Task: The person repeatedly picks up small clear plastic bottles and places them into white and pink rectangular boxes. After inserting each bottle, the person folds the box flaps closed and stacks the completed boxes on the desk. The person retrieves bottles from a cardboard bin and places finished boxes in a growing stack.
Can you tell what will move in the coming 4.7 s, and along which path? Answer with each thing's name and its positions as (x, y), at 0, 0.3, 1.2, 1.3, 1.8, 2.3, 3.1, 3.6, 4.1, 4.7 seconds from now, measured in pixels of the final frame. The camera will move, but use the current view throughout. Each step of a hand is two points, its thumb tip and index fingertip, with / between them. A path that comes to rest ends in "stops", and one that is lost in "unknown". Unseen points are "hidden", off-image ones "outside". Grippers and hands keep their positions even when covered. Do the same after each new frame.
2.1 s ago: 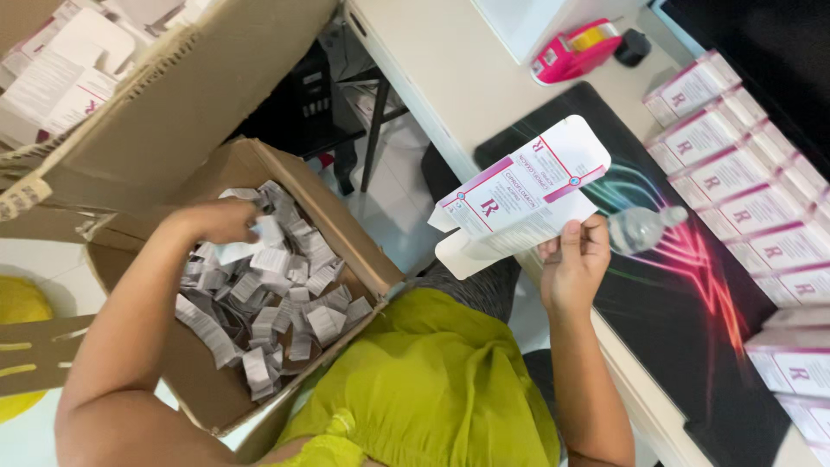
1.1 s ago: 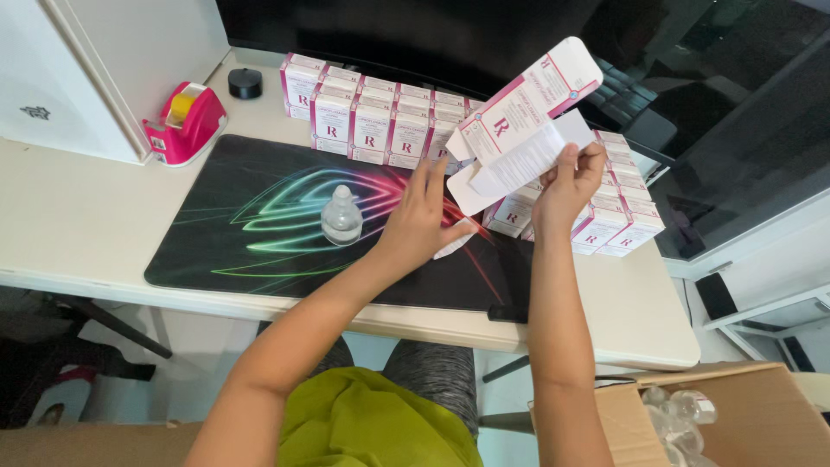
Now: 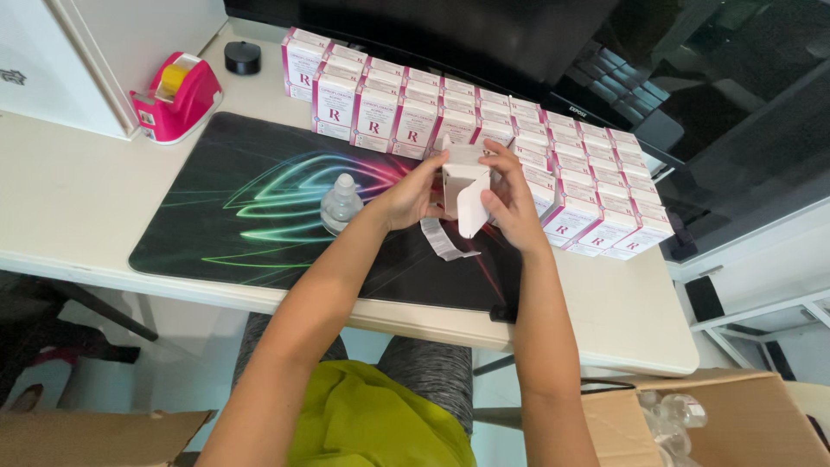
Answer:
white and pink medicine box: (466, 188) (485, 172) (468, 187) (468, 185) (476, 187) (475, 188) (443, 163) (459, 183) (489, 199) (447, 173)
left hand: (446, 150)/(465, 160) (474, 215)/(471, 138) (468, 195)/(464, 149) (466, 193)/(464, 158) (489, 211)/(473, 159) (478, 225)/(470, 137) (426, 133)/(412, 112) (431, 147)/(438, 151) (471, 235)/(468, 158) (422, 169)/(423, 135)
right hand: (482, 194)/(483, 159) (522, 161)/(505, 141) (495, 198)/(506, 143) (486, 192)/(493, 147) (473, 196)/(471, 174) (471, 190)/(482, 171) (499, 194)/(507, 132) (461, 197)/(475, 153) (491, 178)/(492, 157) (452, 194)/(472, 158)

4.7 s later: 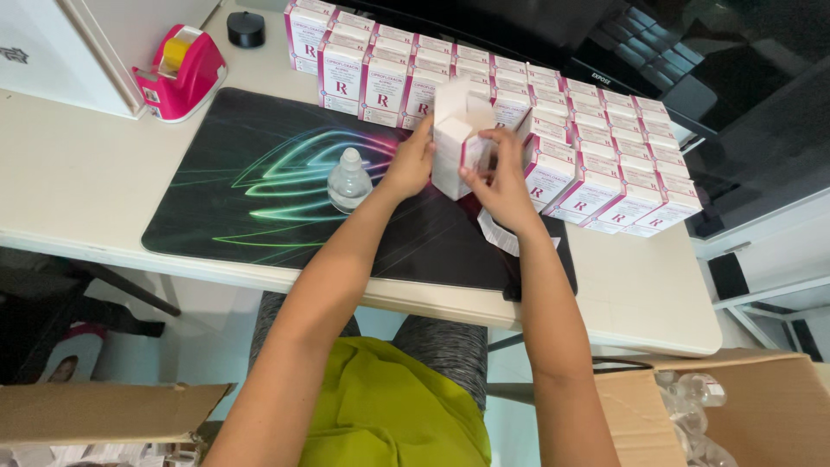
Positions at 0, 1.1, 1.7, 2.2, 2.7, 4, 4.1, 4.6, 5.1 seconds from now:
white and pink medicine box: (459, 149) (446, 169) (446, 169) (446, 169) (446, 169) (446, 169) (446, 169) (445, 170) (440, 166)
folded paper leaflet: (499, 235) (404, 228) (389, 238) hidden hidden hidden hidden (479, 129) (463, 135)
small clear plastic bottle: (349, 180) (346, 201) (371, 213) (367, 214) (360, 207) (370, 221) (372, 222) (500, 131) (486, 132)
left hand: (433, 146)/(434, 109) (357, 214)/(352, 167) (380, 238)/(350, 199) (376, 236)/(316, 178) (369, 232)/(314, 178) (379, 251)/(330, 178) (383, 251)/(330, 175) (442, 199)/(436, 128) (445, 180)/(420, 141)
right hand: (464, 172)/(486, 133) (409, 205)/(406, 192) (389, 190)/(377, 192) (385, 200)/(374, 189) (372, 234)/(360, 192) (376, 252)/(352, 198) (380, 255)/(355, 203) (486, 152)/(504, 106) (469, 144)/(480, 122)

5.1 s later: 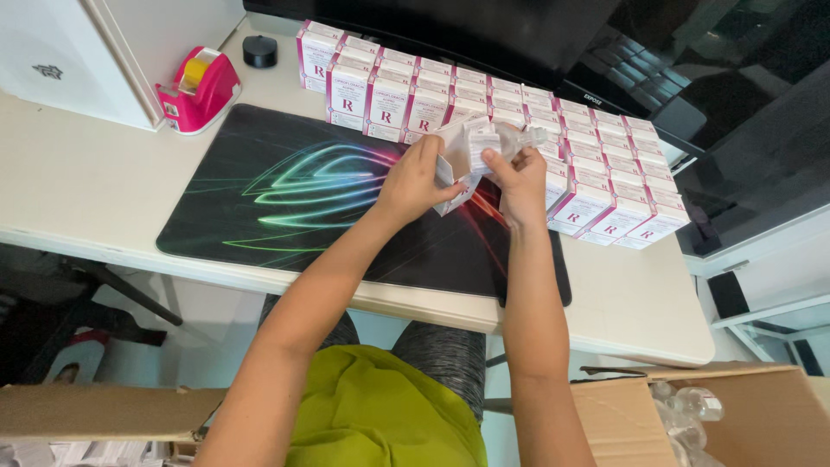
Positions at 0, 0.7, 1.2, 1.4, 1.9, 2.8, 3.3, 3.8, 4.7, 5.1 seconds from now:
small clear plastic bottle: (503, 144) (475, 160) (477, 164) (477, 173) (477, 170) (472, 175) (472, 176) (470, 183) (464, 178) (457, 171)
left hand: (461, 189)/(439, 151) (456, 197)/(444, 147) (456, 198)/(449, 147) (458, 202)/(450, 147) (456, 203)/(454, 149) (459, 197)/(453, 147) (455, 197)/(457, 152) (455, 200)/(462, 156) (456, 200)/(447, 146) (450, 197)/(437, 137)
right hand: (486, 154)/(497, 134) (455, 184)/(484, 141) (459, 195)/(478, 140) (457, 203)/(476, 150) (460, 193)/(481, 151) (455, 206)/(471, 154) (456, 205)/(470, 156) (459, 210)/(472, 164) (457, 196)/(471, 161) (459, 190)/(462, 159)

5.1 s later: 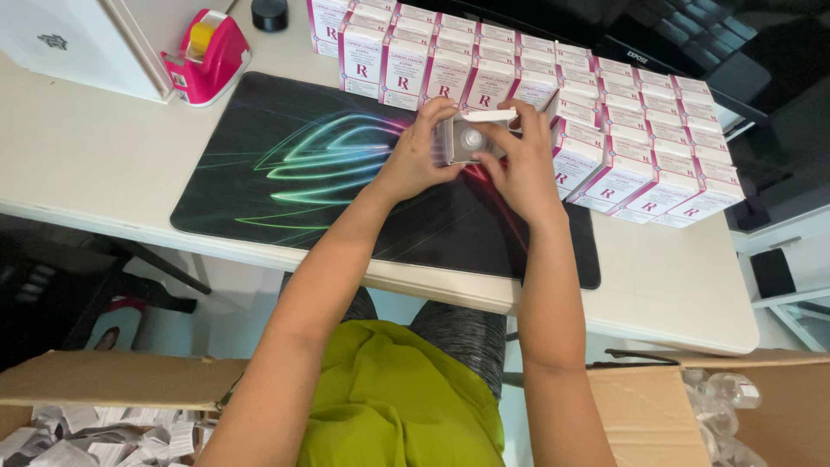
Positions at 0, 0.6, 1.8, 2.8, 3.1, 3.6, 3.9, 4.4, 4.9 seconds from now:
white and pink medicine box: (472, 139) (472, 137) (200, 216) (142, 265) (145, 268) (151, 288) (137, 287) (156, 283) (144, 285)
small clear plastic bottle: (471, 140) (472, 141) (193, 218) hidden hidden hidden hidden hidden hidden
left hand: (462, 168)/(450, 102) (465, 166)/(445, 90) (210, 262)/(173, 168) (163, 307)/(124, 211) (162, 311)/(136, 221) (151, 320)/(154, 240) stops
right hand: (473, 160)/(476, 127) (466, 154)/(483, 133) (246, 223)/(226, 206) (181, 278)/(127, 293) (175, 288)/(134, 291) (207, 296)/(155, 286) (189, 297)/(121, 294) (196, 310)/(178, 302) (197, 311)/(146, 304)

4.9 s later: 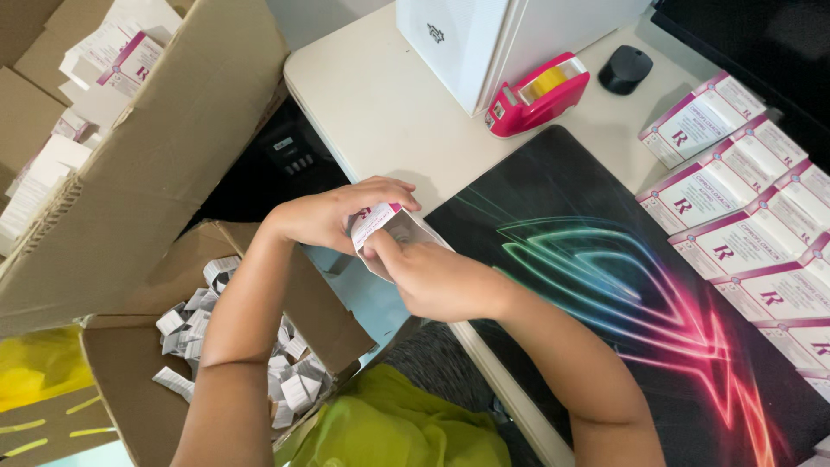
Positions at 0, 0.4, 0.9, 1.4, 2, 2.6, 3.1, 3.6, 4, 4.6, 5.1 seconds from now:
white and pink medicine box: (389, 236) (396, 230) (398, 225) (400, 227) (493, 188) (481, 187) (483, 192) (474, 186) (498, 176) (730, 105) (766, 87)
small clear plastic bottle: hidden (390, 227) (393, 222) (401, 227) (483, 186) hidden hidden hidden hidden hidden hidden
left hand: (373, 261)/(415, 207) (372, 257)/(406, 200) (372, 250)/(406, 193) (371, 248)/(415, 199) (489, 215)/(466, 141) (495, 202)/(474, 150) (502, 219)/(468, 158) (504, 211)/(451, 153) (507, 220)/(465, 150) (709, 153)/(683, 66) (718, 103)/(742, 42)
right hand: (406, 281)/(381, 251) (379, 303)/(340, 263) (394, 302)/(340, 269) (383, 293)/(342, 269) (533, 174)/(537, 128) (479, 208)/(475, 167) (480, 211)/(487, 167) (477, 208)/(477, 182) (492, 234)/(489, 166) (823, 219)/outside (798, 249)/(828, 198)

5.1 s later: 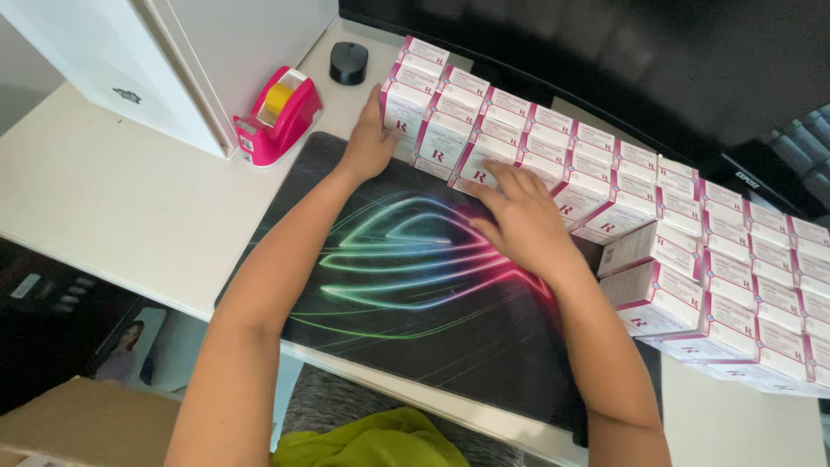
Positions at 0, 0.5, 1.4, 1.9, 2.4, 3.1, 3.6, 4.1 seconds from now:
small clear plastic bottle: hidden hidden hidden hidden hidden hidden outside (454, 294)
left hand: (392, 130)/(380, 83) (426, 84)/(430, 60) (590, 176)/(610, 122) (770, 383)/(810, 342) outside outside outside (469, 314)/(454, 243)
right hand: (472, 225)/(467, 184) (415, 136)/(445, 90) (580, 185)/(616, 114) (801, 380)/outside outside outside outside (463, 274)/(461, 265)

